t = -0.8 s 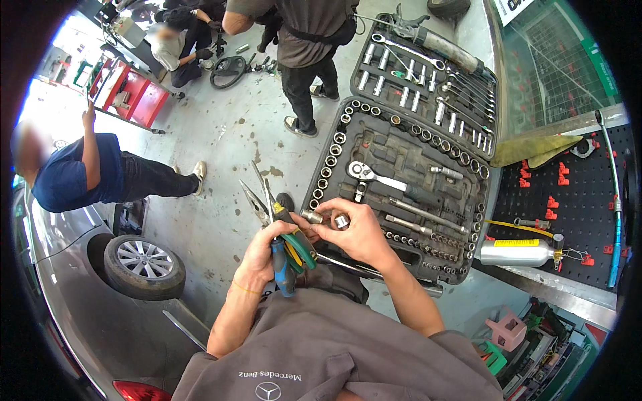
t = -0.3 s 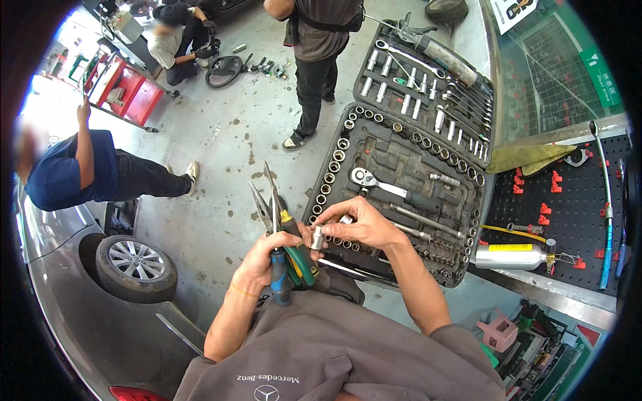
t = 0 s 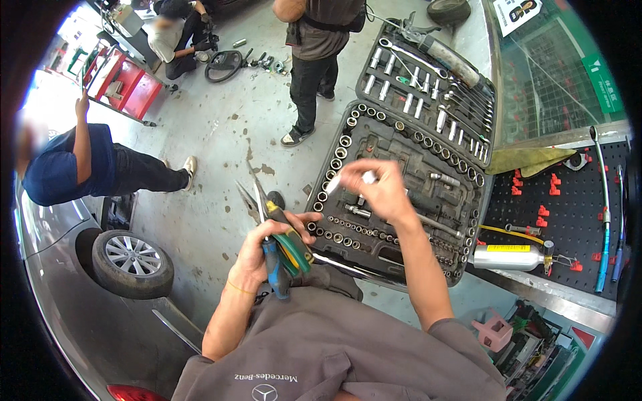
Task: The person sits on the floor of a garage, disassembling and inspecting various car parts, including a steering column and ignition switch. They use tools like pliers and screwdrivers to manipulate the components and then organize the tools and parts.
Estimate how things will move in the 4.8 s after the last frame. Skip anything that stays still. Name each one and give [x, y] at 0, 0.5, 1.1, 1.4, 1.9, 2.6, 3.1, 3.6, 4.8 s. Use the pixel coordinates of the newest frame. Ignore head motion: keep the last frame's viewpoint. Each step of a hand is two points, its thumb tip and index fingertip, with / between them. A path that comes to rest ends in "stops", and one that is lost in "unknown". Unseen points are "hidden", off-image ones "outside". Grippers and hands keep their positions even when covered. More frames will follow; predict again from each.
short chrome socket: [333, 184] [350, 131] [351, 132] [351, 132] [351, 132] hidden hidden hidden hidden
chrome socket adapter: [369, 177] [373, 130] [358, 196] [335, 248] [330, 245] hidden hidden hidden hidden
green-handled pliers: [278, 237] [274, 232] [273, 244] [325, 248] [266, 236] [146, 136] [94, 130] [87, 137] [82, 87]
bunch of blue and yellow-black screwdrivers: [276, 246] [267, 237] [275, 241] [291, 239] [248, 241] [181, 184] [156, 179] [154, 198] [185, 179]
tool cart drawer of pliers: hidden hidden hidden hidden hidden [329, 125] [329, 125] [347, 124] [306, 118]
left hand: [283, 227]/[300, 227] [264, 223]/[283, 204] [267, 235]/[301, 189] [285, 236]/[308, 195] [243, 218]/[248, 207] [184, 166]/[193, 161] [156, 163]/[163, 156] [151, 186]/[161, 176] [181, 166]/[205, 148]
right hand: [344, 177]/[343, 174] [352, 123]/[358, 123] [333, 194]/[336, 187] [311, 254]/[319, 242] [347, 219]/[303, 237] [262, 185]/[262, 188] [326, 198]/[327, 196] [340, 209]/[339, 207] [201, 184]/[217, 191]

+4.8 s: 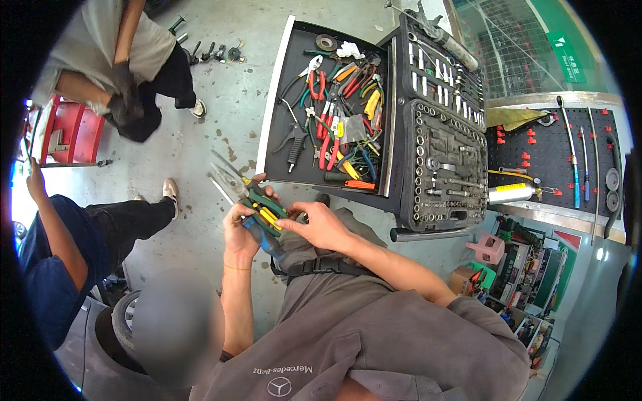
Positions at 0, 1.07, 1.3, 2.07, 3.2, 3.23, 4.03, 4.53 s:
green-handled pliers: [255, 203] [400, 135] [404, 121] [404, 121] hidden hidden hidden hidden
bunch of blue and yellow-black screwdrivers: [258, 223] [263, 202] [243, 198] [315, 194] [231, 242] [233, 238] [331, 161] [349, 164]
tool cart drawer of pliers: [326, 108] [326, 108] [326, 108] [363, 116] [359, 113] [359, 113] hidden hidden
tool cart drawer of screwdrivers: [391, 118] [391, 118] [391, 118] [391, 118] [378, 101] [378, 103] [355, 106] [355, 106]
left hand: [249, 210]/[264, 177] [260, 176]/[264, 177] [238, 172]/[240, 166] [327, 181]/[323, 181] [217, 222]/[225, 212] [220, 218]/[228, 208] [331, 139]/[339, 142] [319, 175]/[321, 166]
right hand: [281, 220]/[292, 218] [337, 158]/[329, 169] [320, 159]/[313, 167] [347, 210]/[345, 211] [360, 181]/[355, 179] [356, 181]/[350, 179] [356, 221]/[349, 222] [357, 218]/[349, 221]

